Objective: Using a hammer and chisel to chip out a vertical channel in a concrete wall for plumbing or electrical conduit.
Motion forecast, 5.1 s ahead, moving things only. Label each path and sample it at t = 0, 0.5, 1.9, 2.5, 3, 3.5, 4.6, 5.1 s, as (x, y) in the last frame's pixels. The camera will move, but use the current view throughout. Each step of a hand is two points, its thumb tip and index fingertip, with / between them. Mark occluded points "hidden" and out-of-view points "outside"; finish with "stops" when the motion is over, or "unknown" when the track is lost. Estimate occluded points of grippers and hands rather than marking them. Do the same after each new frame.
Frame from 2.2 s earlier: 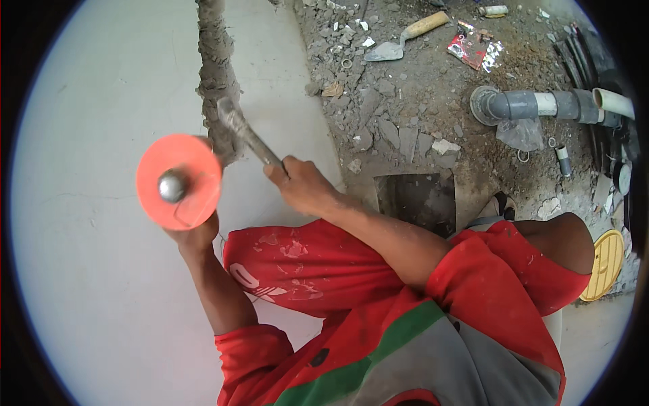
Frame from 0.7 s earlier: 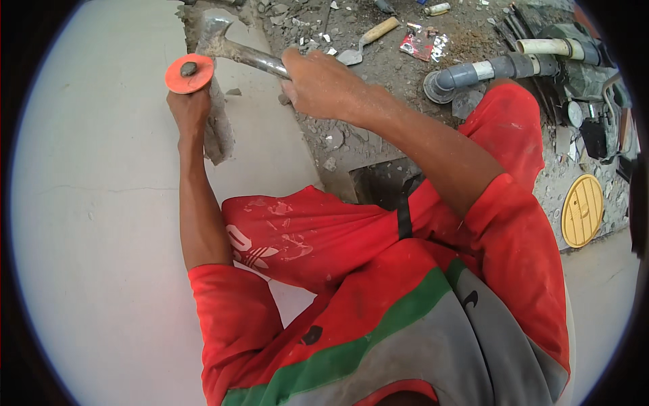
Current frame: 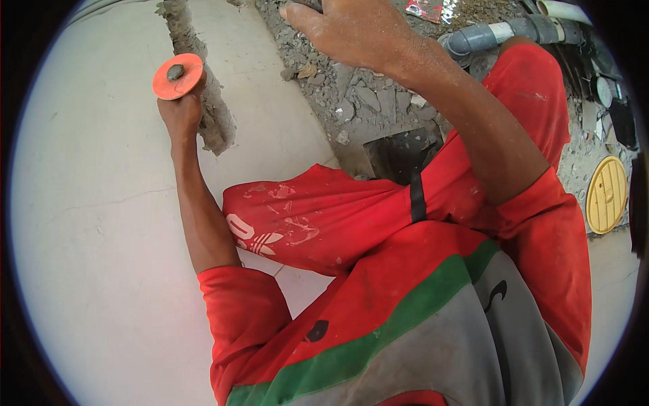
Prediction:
steel chisel with orange hand guard: (180, 80) (186, 76) (175, 85) (172, 76) (169, 78) (180, 70) (174, 80) (266, 72)
metal hatchet-style hammer: (308, 4) (193, 25) (242, 42) (215, 44) (187, 5) outside (237, 52) (381, 13)
left hand: (196, 64)/(193, 71) (208, 66)/(199, 64) (197, 67)/(193, 72) (200, 59)/(192, 60) (192, 69)/(188, 73) (196, 56)/(192, 56) (191, 59)/(189, 64) (270, 70)/(265, 67)
right hand: outside (269, 61)/(263, 48) (290, 78)/(298, 66) (266, 69)/(271, 56) (244, 62)/(246, 55) (248, 28)/(259, 11) (281, 85)/(293, 73) (329, 75)/(343, 71)

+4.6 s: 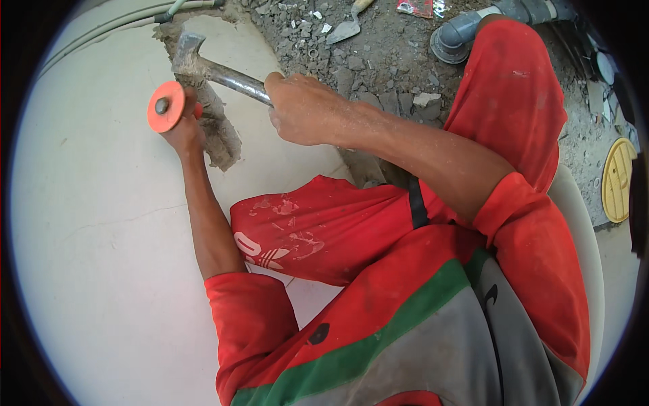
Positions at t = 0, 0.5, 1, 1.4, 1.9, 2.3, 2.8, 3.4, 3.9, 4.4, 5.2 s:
steel chisel with orange hand guard: (170, 109) (262, 89) (270, 87) (266, 99) (239, 83) (216, 95) (250, 102) (224, 110) (237, 108) (229, 115) (241, 111)
metal hatchet-style hammer: (225, 76) (362, 17) (306, 115) (321, 110) outside (373, 26) (321, 19) (261, 104) (323, 20) (273, 86) outside
left hand: (184, 86)/(182, 91) (265, 86)/(260, 84) (268, 84)/(264, 81) (275, 86)/(272, 81) (245, 83)/(238, 81) (226, 85)/(218, 85) (262, 95)/(252, 91) (242, 91)/(232, 90) (253, 95)/(243, 94) (243, 99)/(232, 98) (251, 100)/(245, 98)
right hand: (273, 104)/(284, 90) (318, 89)/(333, 82) (321, 143)/(331, 137) (328, 142)/(337, 139) (326, 61)/(341, 50) (305, 121)/(316, 111) (323, 101)/(341, 86) (316, 131)/(325, 117) (323, 105)/(335, 87) (318, 144)/(325, 130) (333, 93)/(346, 84)

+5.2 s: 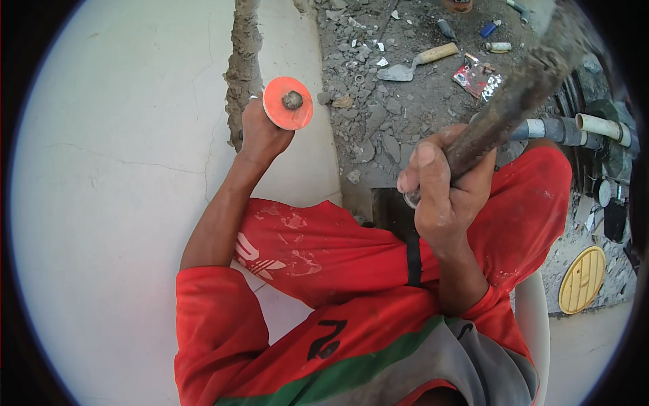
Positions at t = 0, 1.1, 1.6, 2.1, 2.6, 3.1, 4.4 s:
steel chisel with orange hand guard: (284, 106) (335, 121) (279, 101) (257, 96) (333, 134) (293, 120) (247, 81)
metal hatchet-style hammer: (512, 101) (383, 93) (329, 124) (355, 99) (388, 99) (331, 147) (315, 69)
left hand: (299, 101)/(293, 95) (348, 128)/(339, 113) (295, 94)/(289, 88) (274, 92)/(270, 85) (340, 140)/(335, 125) (302, 128)/(306, 122) (265, 83)/(261, 84)
right hand: (410, 147)/(418, 143) (377, 162)/(392, 150) (354, 169)/(368, 156) (346, 171)/(357, 161) (379, 157)/(397, 155) (356, 199)/(368, 186) (362, 107)/(370, 91)

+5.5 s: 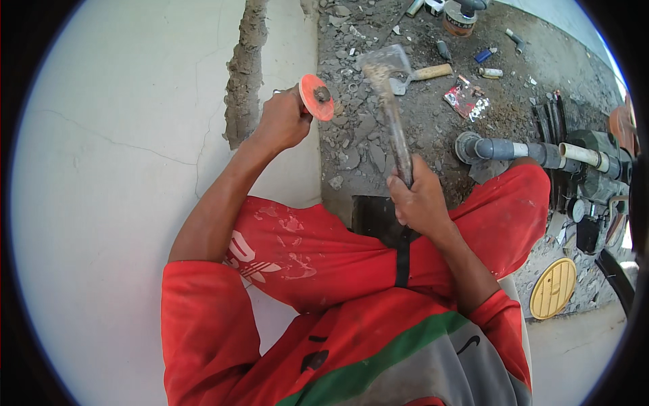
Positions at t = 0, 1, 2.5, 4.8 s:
steel chisel with orange hand guard: (310, 99) (340, 120) (356, 125) (279, 85)
metal hatchet-style hammer: (392, 120) (486, 123) (521, 175) (461, 88)
left hand: (306, 106)/(308, 94) (329, 132)/(331, 124) (346, 130)/(341, 119) (277, 104)/(285, 86)
right hand: (392, 172)/(399, 167) (454, 165)/(450, 164) (476, 189)/(482, 188) (437, 118)/(437, 121)

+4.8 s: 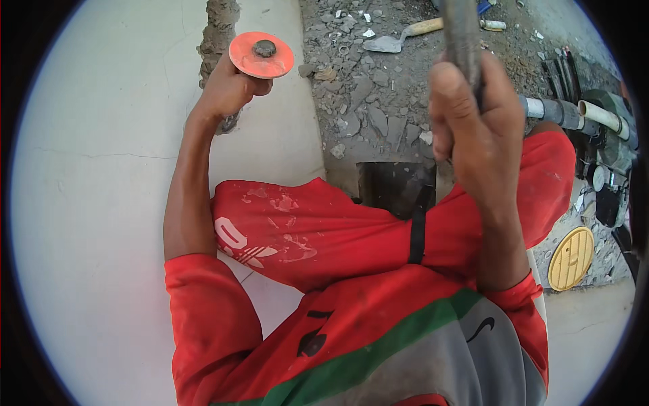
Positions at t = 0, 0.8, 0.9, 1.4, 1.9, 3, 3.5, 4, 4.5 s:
steel chisel with orange hand guard: (258, 60) (272, 71) (277, 70) (318, 115) (287, 80) (199, 56) (200, 56) (212, 50) (202, 49)
metal hatchet-style hammer: (461, 36) (419, 83) (522, 109) (435, 93) (344, 119) (482, 40) (321, 21) (398, 56) (283, 4)
left hand: (258, 80)/(265, 60) (268, 90)/(276, 78) (270, 89)/(277, 78) (320, 121)/(317, 112) (295, 83)/(294, 76) (227, 52)/(221, 54) (220, 62)/(219, 54) (235, 53)/(228, 53) (226, 52)/(220, 47)
right hand: (436, 72)/(438, 77) (402, 151)/(425, 133) (423, 130)/(445, 124) (411, 160)/(422, 157) (364, 170)/(377, 160) (420, 57)/(445, 48) (313, 92)/(332, 73) (379, 80)/(398, 66) (330, 105)/(331, 88)

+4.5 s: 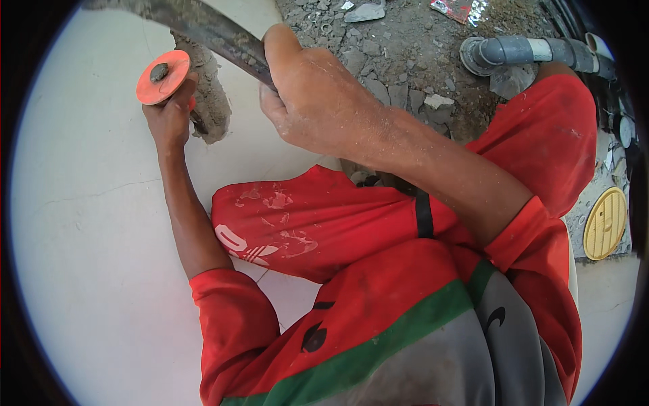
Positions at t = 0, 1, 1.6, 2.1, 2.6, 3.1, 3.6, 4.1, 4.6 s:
steel chisel with orange hand guard: (167, 82) (185, 61) (205, 55) (187, 43) (164, 82) (229, 36) (172, 62) (170, 60) (163, 82)
metal hatchet-style hammer: (203, 25) (250, 29) (308, 28) (287, 19) (244, 23) (332, 10) (239, 52) outside (220, 59)
left hand: (189, 77)/(184, 75) (209, 60)/(205, 57) (218, 53)/(210, 46) (209, 52)/(206, 49) (163, 49)/(154, 48) (235, 41)/(231, 36) (198, 51)/(192, 49) (194, 56)/(188, 56) (192, 66)/(184, 68)
right hand: (284, 101)/(282, 83) (302, 105)/(313, 89) (320, 70)/(335, 59) (299, 77)/(314, 66) (316, 84)/(321, 68) (323, 33)/(342, 31) (297, 102)/(309, 91) (270, 64)/(294, 48) (305, 92)/(302, 80)

